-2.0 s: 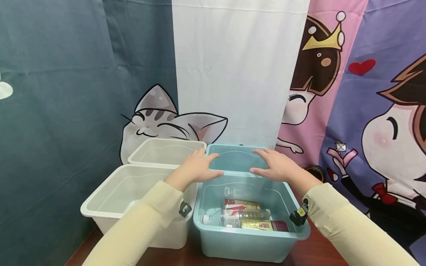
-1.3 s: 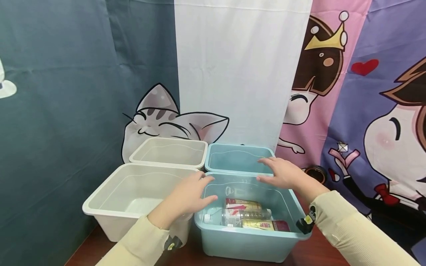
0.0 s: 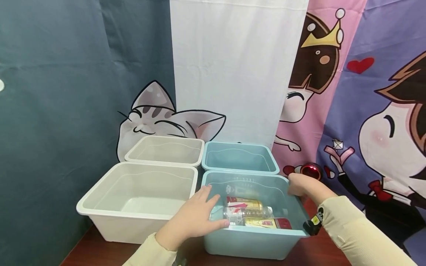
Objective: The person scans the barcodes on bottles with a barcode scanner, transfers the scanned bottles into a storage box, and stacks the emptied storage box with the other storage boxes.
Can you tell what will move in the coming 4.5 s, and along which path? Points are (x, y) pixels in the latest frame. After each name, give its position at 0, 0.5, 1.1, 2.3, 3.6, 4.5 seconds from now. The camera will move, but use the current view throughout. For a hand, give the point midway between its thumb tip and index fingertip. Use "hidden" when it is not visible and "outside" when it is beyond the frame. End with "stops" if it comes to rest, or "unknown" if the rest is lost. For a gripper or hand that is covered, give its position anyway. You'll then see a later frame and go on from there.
left hand: (222, 210) (219, 204) (212, 199) (206, 225) (210, 192) (206, 188)

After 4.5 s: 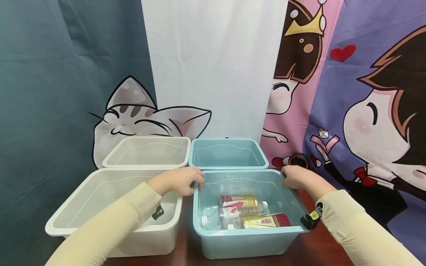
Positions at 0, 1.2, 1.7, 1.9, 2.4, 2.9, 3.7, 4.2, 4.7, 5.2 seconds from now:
bottle with gold and red label: (261, 221) (261, 221) (261, 221) (261, 221) (261, 221) (261, 221) (259, 220) (253, 208) (250, 195) (250, 179)
right hand: (282, 183) (244, 205) (244, 214) (244, 214) (246, 213) (245, 208) (253, 227) (246, 208) (243, 187) (246, 172)

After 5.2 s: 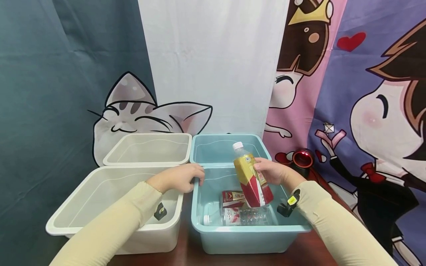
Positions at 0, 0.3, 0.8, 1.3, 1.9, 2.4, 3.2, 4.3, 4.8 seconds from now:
bottle with gold and red label: (251, 177) (251, 171) (249, 167) (247, 164) (240, 158) (238, 154) (242, 155) (244, 154) (250, 151)
left hand: (194, 185) (194, 185) (194, 184) (211, 178) (235, 159) (237, 162) (237, 163) (238, 166) (204, 190)
right hand: (247, 170) (248, 164) (248, 155) (247, 152) (240, 147) (245, 142) (244, 146) (246, 147) (251, 143)

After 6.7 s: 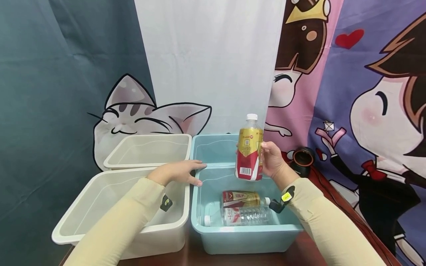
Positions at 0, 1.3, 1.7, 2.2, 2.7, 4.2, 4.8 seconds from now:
bottle with gold and red label: (250, 149) (304, 133) (308, 147) (305, 153) (305, 153) (257, 126) (237, 149)
right hand: (251, 143) (310, 126) (315, 139) (309, 147) (310, 147) (253, 124) (234, 148)

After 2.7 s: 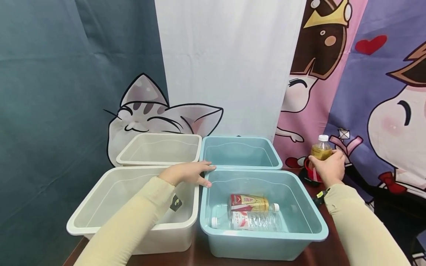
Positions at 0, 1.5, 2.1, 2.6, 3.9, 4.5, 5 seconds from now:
bottle with gold and red label: (319, 160) (269, 130) (249, 152) (247, 158) (240, 165) stops
right hand: (323, 154) (265, 128) (245, 151) (243, 155) (244, 161) (241, 189) (236, 203)

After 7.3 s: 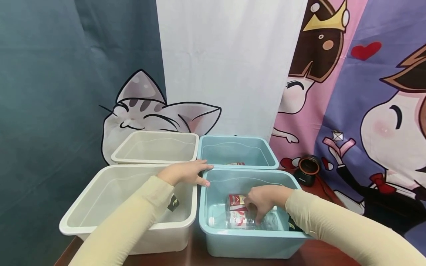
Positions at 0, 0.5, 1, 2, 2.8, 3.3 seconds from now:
clear water bottle with red and white label: (242, 219) (242, 219) (242, 219) (241, 220) (251, 213) (257, 204)
right hand: (251, 220) (250, 221) (251, 222) (219, 225) (232, 207) (239, 189)

